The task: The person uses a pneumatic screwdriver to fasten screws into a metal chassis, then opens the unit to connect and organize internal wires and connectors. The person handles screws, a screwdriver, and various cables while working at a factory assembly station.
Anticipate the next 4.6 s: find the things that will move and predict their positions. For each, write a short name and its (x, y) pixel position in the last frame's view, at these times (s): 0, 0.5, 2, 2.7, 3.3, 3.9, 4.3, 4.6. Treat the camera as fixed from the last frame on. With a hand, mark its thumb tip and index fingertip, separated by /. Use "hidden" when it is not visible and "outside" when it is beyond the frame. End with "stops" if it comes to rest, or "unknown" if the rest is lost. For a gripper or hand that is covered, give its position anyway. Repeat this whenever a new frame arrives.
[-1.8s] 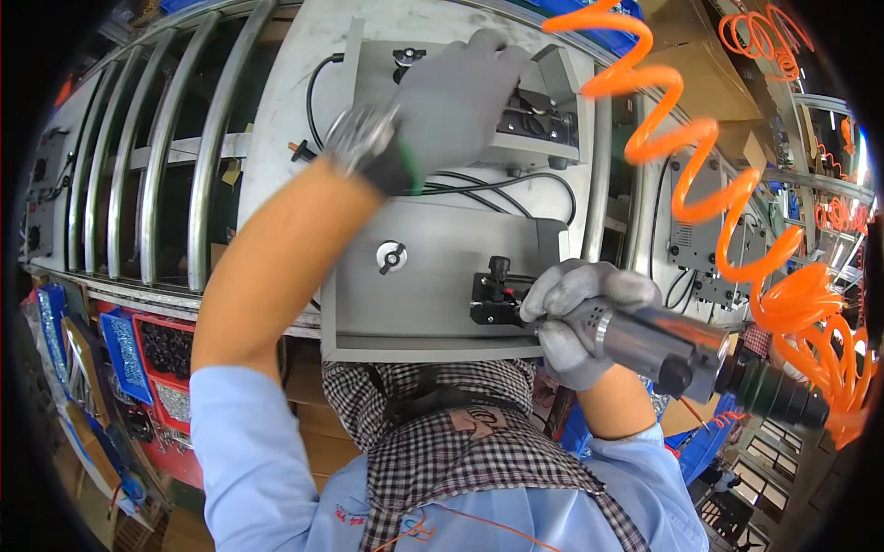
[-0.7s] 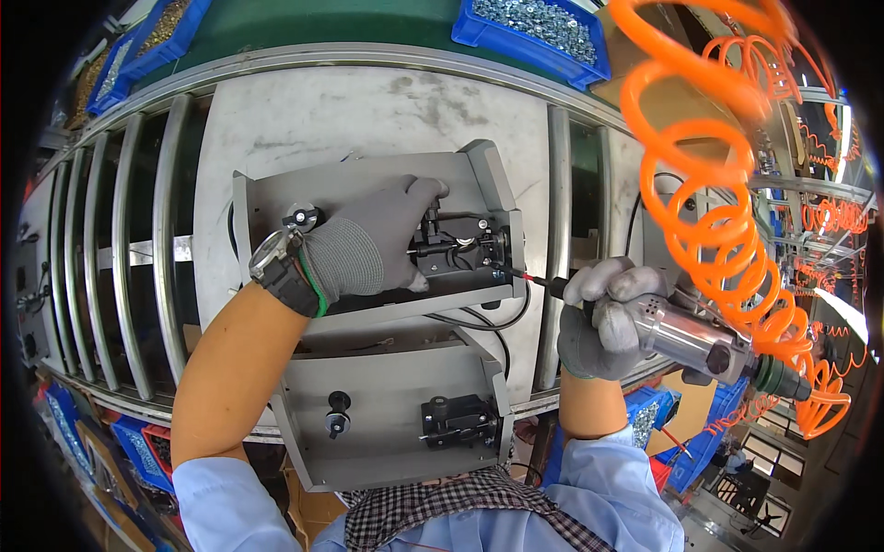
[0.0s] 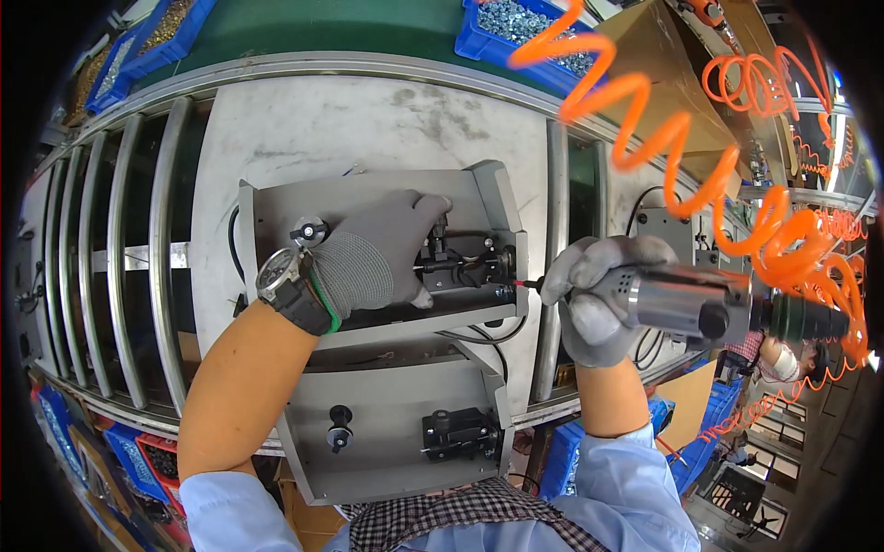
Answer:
silver pneumatic screwdriver: (680, 302) (662, 322) (644, 286) (707, 380) (592, 303) (586, 309) stops
gray metal chassis with power cord: (384, 255) (384, 255) (388, 251) (383, 255) (372, 256) (384, 273) (374, 274) (371, 281)
left hand: (416, 296)/(438, 207) (419, 293)/(428, 211) (423, 297)/(429, 220) (412, 313)/(443, 224) (434, 308)/(464, 248) (444, 341)/(473, 256) (439, 358)/(463, 259) (433, 359)/(458, 277)
right hand: (568, 304)/(609, 265) (533, 304)/(575, 246) (464, 285)/(533, 208) (671, 381)/(687, 351) (596, 293)/(596, 286) (588, 301)/(596, 283) (589, 299)/(597, 280) (589, 310)/(596, 288)

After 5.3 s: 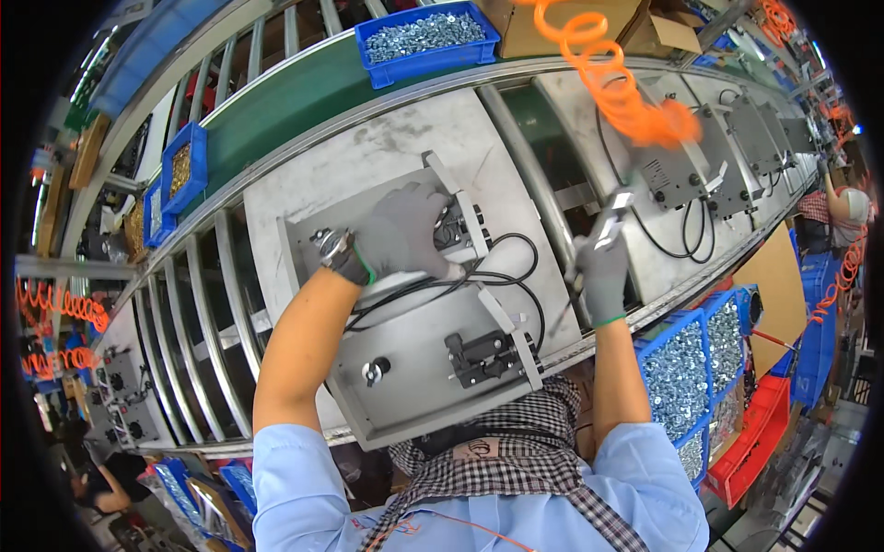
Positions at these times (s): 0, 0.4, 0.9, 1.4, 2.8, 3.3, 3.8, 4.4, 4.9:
silver pneumatic screwdriver: (608, 229) hidden hidden hidden hidden (540, 284) stops
gray metal chassis with power cord: (384, 235) (407, 226) stops
small black plastic parts: hidden hidden hidden hidden (409, 411) (515, 384) (442, 364) (467, 370) (508, 386)
left hand: (451, 270)/(442, 207) (306, 319)/(283, 300) (348, 375)/(327, 370) (295, 462)/(278, 457) (437, 415)/(409, 399) (510, 404)/(522, 360) (459, 379)/(453, 336) (471, 378)/(469, 354) (503, 397)/(509, 367)
right hand: (577, 240)/(589, 236) (557, 284)/(557, 266) (454, 384)/(429, 368) (476, 379)/(462, 362) (482, 416)/(477, 387) (522, 406)/(521, 398) (546, 341)/(546, 339) (544, 341)/(547, 339) (516, 404)/(517, 386)

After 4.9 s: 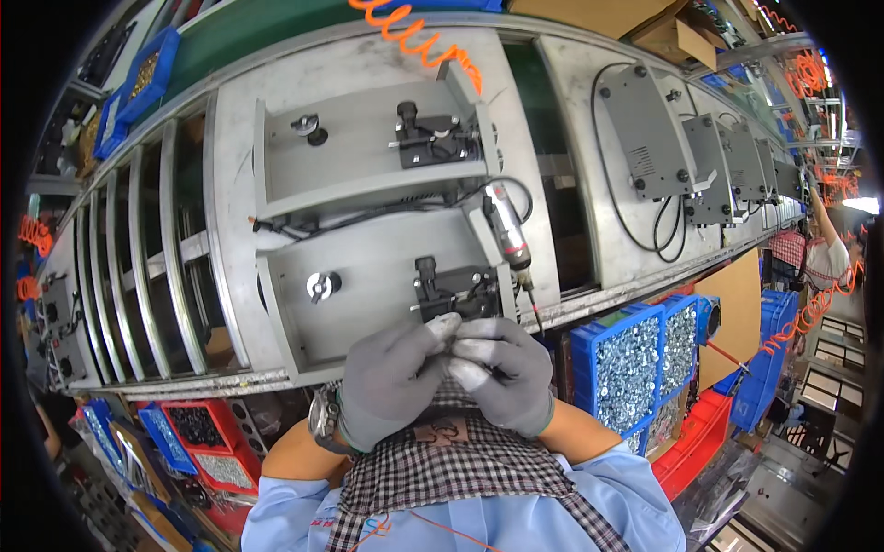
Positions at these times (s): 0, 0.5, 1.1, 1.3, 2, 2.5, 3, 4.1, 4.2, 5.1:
silver pneumatic screwdriver: (507, 232) (507, 232) (507, 232) (507, 232) (632, 226) (428, 265) (440, 262) (440, 260) (441, 263) (632, 453)
handful of small silver screws: hidden hidden hidden hidden hidden hidden (228, 462) (232, 457) (233, 457) (373, 309)
left hand: (441, 358)/(453, 322) (441, 199)/(445, 149) (429, 218)/(410, 198) (423, 212)/(405, 195) (249, 370)/(234, 358) (240, 456)/(240, 455) (225, 460)/(221, 454) (221, 460)/(222, 452) (221, 460)/(223, 453) (356, 314)/(371, 279)
right hand: (456, 368)/(460, 347) (484, 189)/(490, 186) (474, 161)/(481, 160) (496, 174)/(501, 155) (622, 213)/(610, 192) (462, 233)/(415, 168) (470, 227)/(432, 179) (468, 220)/(455, 216) (467, 221)/(456, 217) (606, 478)/(616, 402)

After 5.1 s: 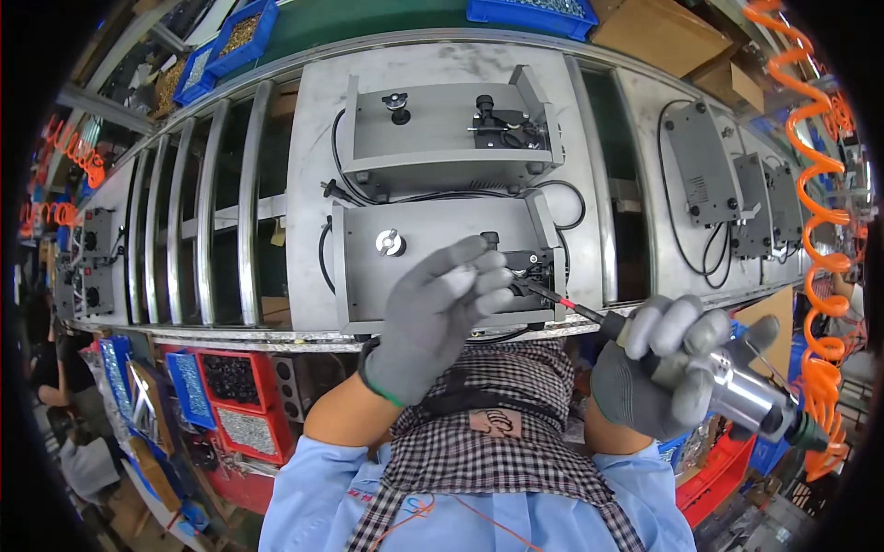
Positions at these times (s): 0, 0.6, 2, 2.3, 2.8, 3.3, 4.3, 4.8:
silver pneumatic screwdriver: (711, 382) (682, 350) (689, 336) (688, 320) (674, 299) (672, 325) (675, 326) (681, 332)
handful of small silver screws: (472, 269) (477, 268) (433, 277) (427, 275) (440, 281) (465, 261) (470, 265) (475, 265)
left hand: (458, 269)/(473, 242) (454, 252)/(479, 265) (423, 278)/(437, 249) (419, 275)/(436, 255) (432, 280)/(444, 264) (456, 253)/(483, 266) (456, 252)/(486, 269) (459, 250)/(490, 270)
right hand: (698, 395)/(699, 332) (657, 385)/(658, 322) (630, 323)/(724, 258) (625, 308)/(704, 243) (591, 300)/(672, 224) (634, 345)/(656, 290) (648, 375)/(648, 300) (645, 373)/(730, 252)

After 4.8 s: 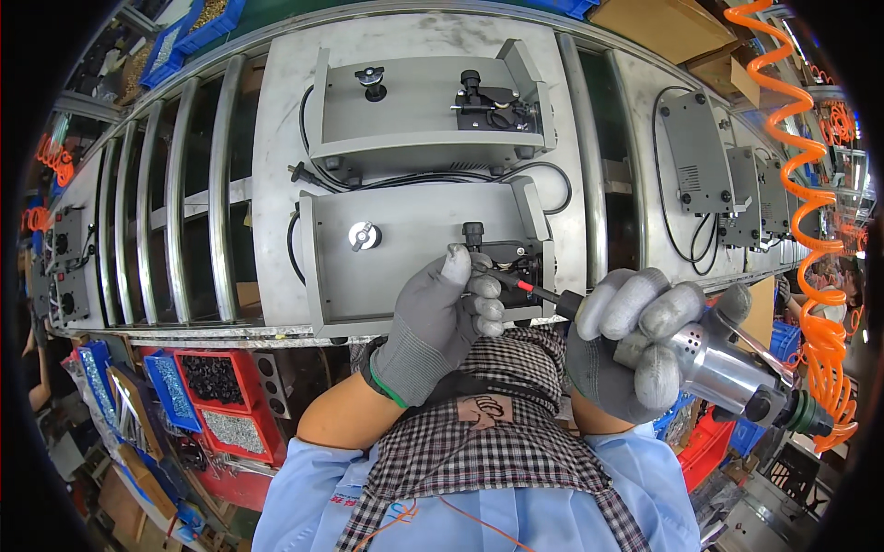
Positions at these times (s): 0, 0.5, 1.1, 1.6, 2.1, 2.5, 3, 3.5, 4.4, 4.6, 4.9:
silver pneumatic screwdriver: (698, 362) (699, 370) (705, 325) (712, 323) (705, 331) (696, 318) (725, 324) (693, 319) (712, 311) (700, 333) (694, 329)
handful of small silver screws: (466, 257) (469, 256) (415, 272) (408, 264) (405, 278) (404, 297) (463, 275) (438, 275) (394, 274) (412, 277) (405, 274)
left hand: (449, 242)/(481, 262) (458, 246)/(486, 259) (404, 275)/(420, 232) (401, 261)/(418, 236) (401, 284)/(413, 267) (396, 298)/(415, 275) (459, 269)/(474, 259) (456, 244)/(473, 257) (388, 276)/(408, 238) (406, 283)/(416, 243) (397, 272)/(412, 246)
right hand: (657, 397)/(745, 274) (653, 391)/(694, 299) (649, 312)/(711, 250) (652, 314)/(721, 239) (634, 312)/(662, 270) (616, 314)/(681, 238) (692, 341)/(740, 249) (618, 315)/(666, 249) (664, 299)/(664, 259) (637, 309)/(651, 271) (624, 311)/(669, 255)

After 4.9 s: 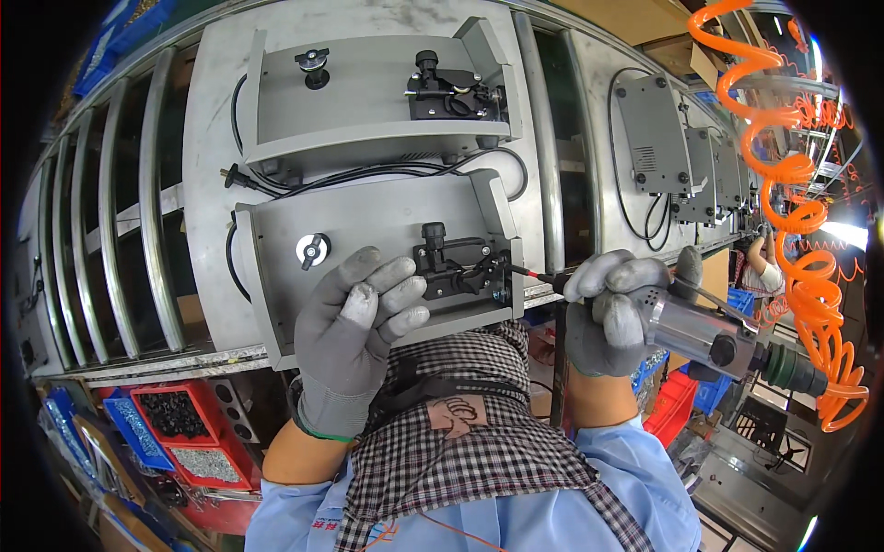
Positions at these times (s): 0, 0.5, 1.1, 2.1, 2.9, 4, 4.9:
silver pneumatic screwdriver: (684, 330) (680, 327) (673, 314) (705, 370) (737, 275) (686, 87) (712, 100)
handful of small silver screws: (366, 286) (364, 297) (391, 292) (430, 261) (444, 210) (419, 44) hidden
left hand: (358, 286)/(370, 252) (353, 301)/(364, 269) (375, 290)/(390, 264) (408, 248)/(449, 267) (434, 190)/(470, 213) (415, 32)/(418, 40) (452, 111)/(457, 97)
right hand: (613, 315)/(655, 254) (606, 310)/(639, 265) (579, 292)/(642, 217) (663, 393)/(724, 281) (702, 290)/(729, 204) (577, 64)/(644, 27) (655, 90)/(654, 65)

